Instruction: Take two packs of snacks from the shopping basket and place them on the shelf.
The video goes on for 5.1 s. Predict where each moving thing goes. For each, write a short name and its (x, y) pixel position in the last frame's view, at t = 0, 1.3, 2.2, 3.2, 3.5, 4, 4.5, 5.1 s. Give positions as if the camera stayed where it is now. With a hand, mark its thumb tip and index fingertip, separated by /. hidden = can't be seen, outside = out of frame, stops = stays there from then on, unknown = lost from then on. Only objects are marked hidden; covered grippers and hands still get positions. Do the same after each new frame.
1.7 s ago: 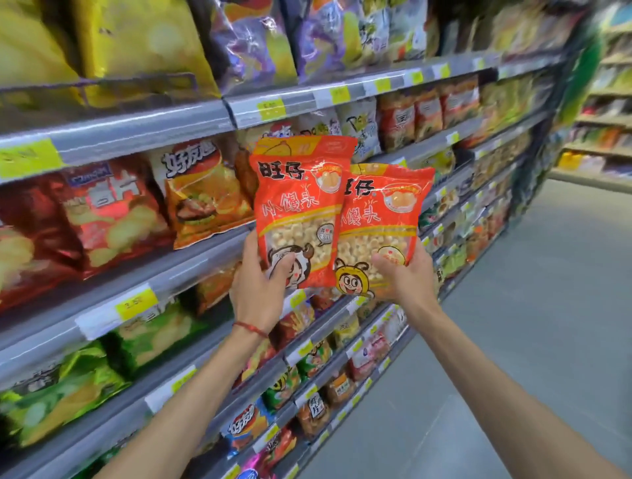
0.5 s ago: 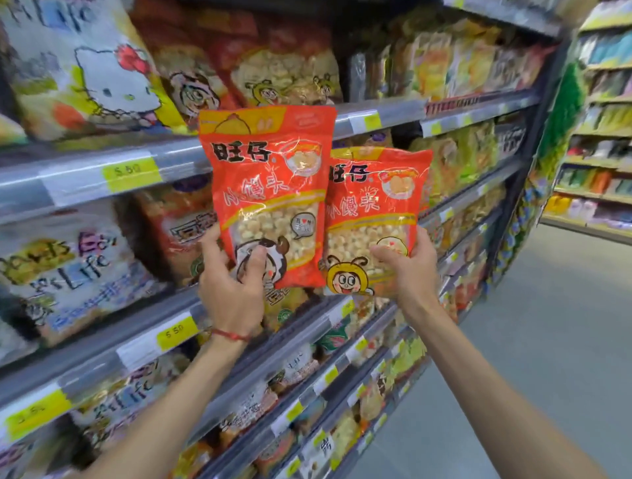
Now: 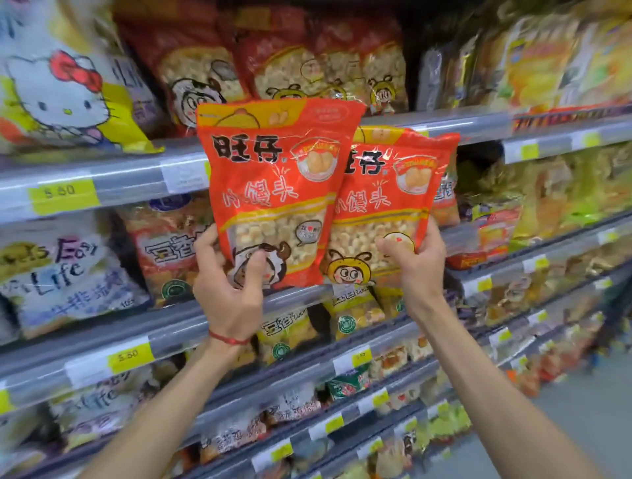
red snack pack with cow cartoon: (276, 195) (235, 54) (219, 62) (213, 64) (213, 64) hidden hidden hidden
red snack pack with bee cartoon: (383, 207) (335, 76) (297, 77) (313, 62) (313, 62) hidden hidden hidden
left hand: (259, 249)/(227, 221) (213, 45)/(195, 68) (259, 94)/(198, 55) (269, 86)/(252, 55) (196, 187)/(194, 166) outside outside unknown
right hand: (378, 241)/(395, 215) (355, 45)/(365, 51) (316, 59)/(338, 51) (327, 70)/(321, 47) (260, 155)/(248, 135) outside outside unknown

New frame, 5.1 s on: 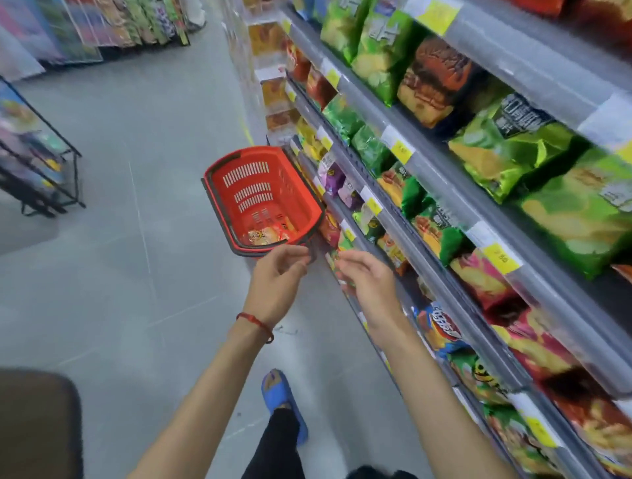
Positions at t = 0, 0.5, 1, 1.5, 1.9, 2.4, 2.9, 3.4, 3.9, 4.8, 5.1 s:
red snack pack with bee cartoon: (267, 233) (267, 233) (267, 233) (267, 233) (274, 230) (276, 235) (268, 204) (256, 175) (287, 170) outside hidden
red snack pack with cow cartoon: hidden (283, 252) (283, 252) (283, 252) (286, 250) (288, 255) (280, 230) (276, 213) (297, 238) outside hidden
left hand: (303, 265)/(310, 255) (245, 167)/(249, 166) (243, 156)/(245, 155) (246, 199)/(247, 204) (262, 231)/(259, 227) (265, 237)/(264, 234) (254, 206)/(252, 202) (243, 176)/(238, 172) (264, 166)/(270, 162) outside unknown
right hand: (340, 265)/(336, 255) (281, 176)/(279, 169) (264, 164)/(266, 164) (269, 215)/(269, 215) (274, 245)/(285, 257) (277, 251)/(289, 260) (272, 220)/(285, 231) (258, 203)/(271, 209) (264, 228)/(279, 233) outside unknown

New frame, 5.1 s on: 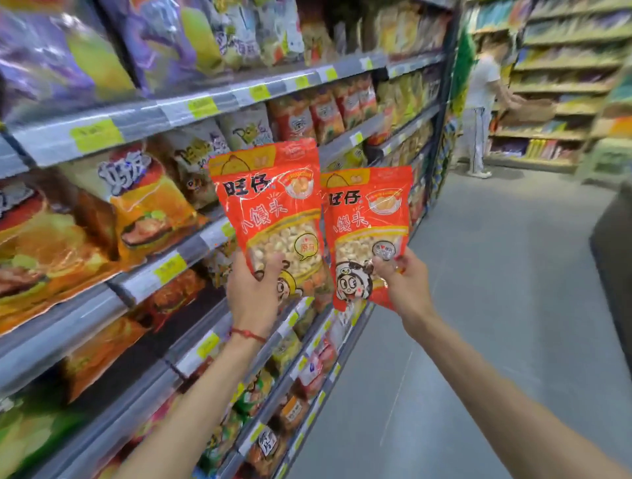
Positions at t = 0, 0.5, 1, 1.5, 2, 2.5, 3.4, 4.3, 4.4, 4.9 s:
red snack pack with bee cartoon: (275, 221) (323, 135) (342, 99) (354, 86) (375, 65) (364, 37) (323, 34) (324, 29) (323, 31) (317, 32)
red snack pack with cow cartoon: (366, 236) (387, 152) (391, 111) (386, 89) (395, 68) (373, 45) (339, 37) (345, 37) (345, 37) (340, 33)
left hand: (277, 252)/(266, 242) (326, 158)/(321, 153) (351, 114)/(344, 115) (363, 99)/(360, 93) (392, 68)/(385, 71) (378, 28)/(372, 37) (333, 17)/(316, 19) (346, 50)/(326, 22) (344, 54)/(325, 26) (334, 56)/(321, 23)
right hand: (375, 257)/(375, 251) (391, 167)/(395, 163) (395, 120)/(396, 127) (393, 97)/(391, 96) (405, 71)/(402, 69) (383, 32)/(378, 35) (351, 27)/(345, 21) (349, 42)/(341, 29) (351, 45)/(341, 30) (345, 46)/(338, 24)

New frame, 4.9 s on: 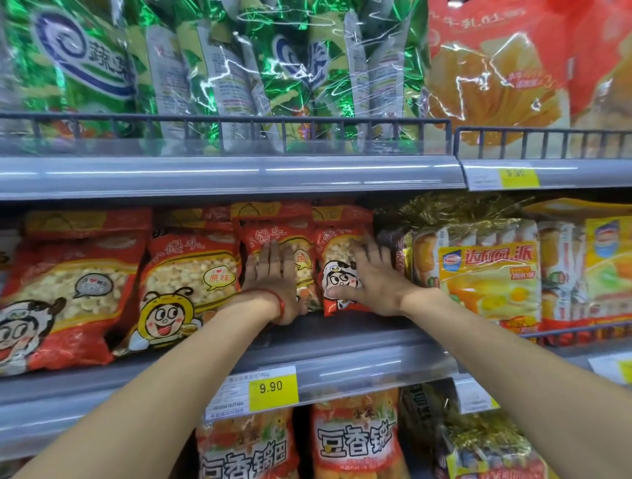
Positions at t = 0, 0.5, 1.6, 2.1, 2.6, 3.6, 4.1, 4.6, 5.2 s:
left hand: (306, 302)/(286, 242) (299, 300)/(294, 241) (328, 299)/(325, 266) (313, 264)/(309, 268) (319, 262)/(313, 274) (330, 282)/(328, 251) (340, 306)/(329, 256) (307, 290)/(305, 244) (302, 286)/(300, 242)
right hand: (326, 292)/(352, 240) (325, 290)/(348, 237) (362, 261)/(362, 261) (368, 254)/(367, 264) (369, 253)/(364, 268) (391, 266)/(397, 256) (343, 295)/(362, 252) (362, 304)/(327, 256) (354, 293)/(325, 244)

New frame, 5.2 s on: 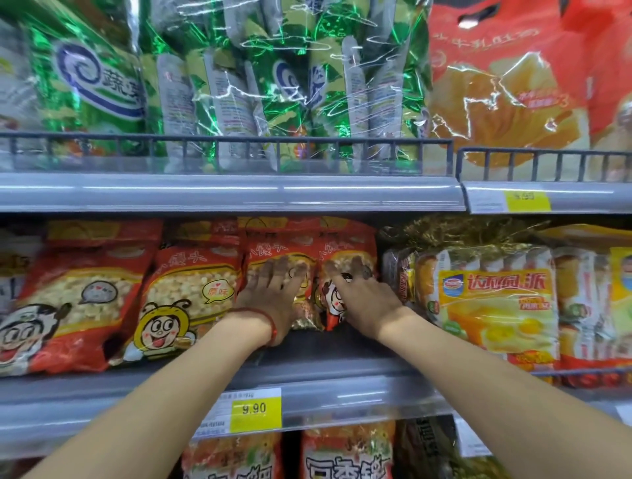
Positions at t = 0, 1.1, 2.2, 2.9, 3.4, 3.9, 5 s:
red snack pack with cow cartoon: (348, 269) (346, 272) (330, 274) (330, 274) (336, 273) (344, 272) (346, 273)
left hand: (302, 303)/(302, 258) (301, 305)/(300, 259) (203, 334)/(212, 272) (210, 333)/(212, 268) (295, 304)/(311, 298) (335, 320)/(333, 311) (324, 321)/(325, 302)
right hand: (356, 314)/(329, 261) (325, 322)/(340, 262) (253, 315)/(257, 279) (256, 319)/(261, 279) (366, 303)/(372, 299) (372, 318)/(380, 294) (392, 319)/(386, 288)

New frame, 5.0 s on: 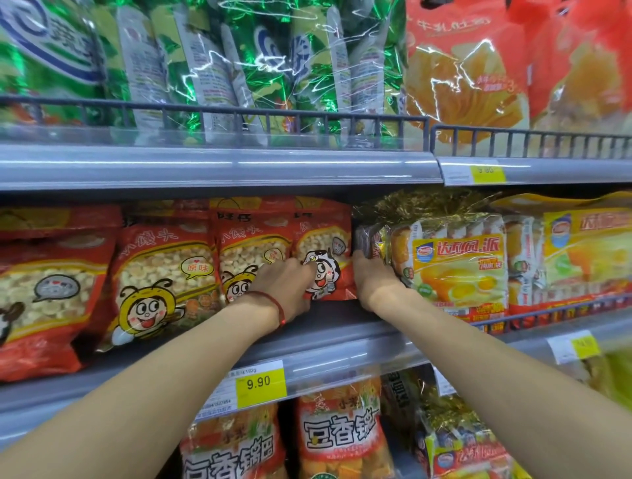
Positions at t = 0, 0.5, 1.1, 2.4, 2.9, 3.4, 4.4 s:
red snack pack with cow cartoon: (325, 250) (322, 249) (323, 249) (328, 262) (326, 265) (326, 272) (327, 288)
left hand: (307, 296)/(307, 278) (295, 288)/(305, 274) (311, 292)/(300, 256) (287, 316)/(301, 298) (289, 311)/(297, 301) (293, 291)/(298, 294) (286, 283)/(284, 298)
right hand: (369, 289)/(361, 262) (366, 288)/(352, 258) (366, 288)/(356, 260) (378, 280)/(379, 268) (374, 279)/(380, 271) (366, 275)/(373, 279) (350, 279)/(369, 285)

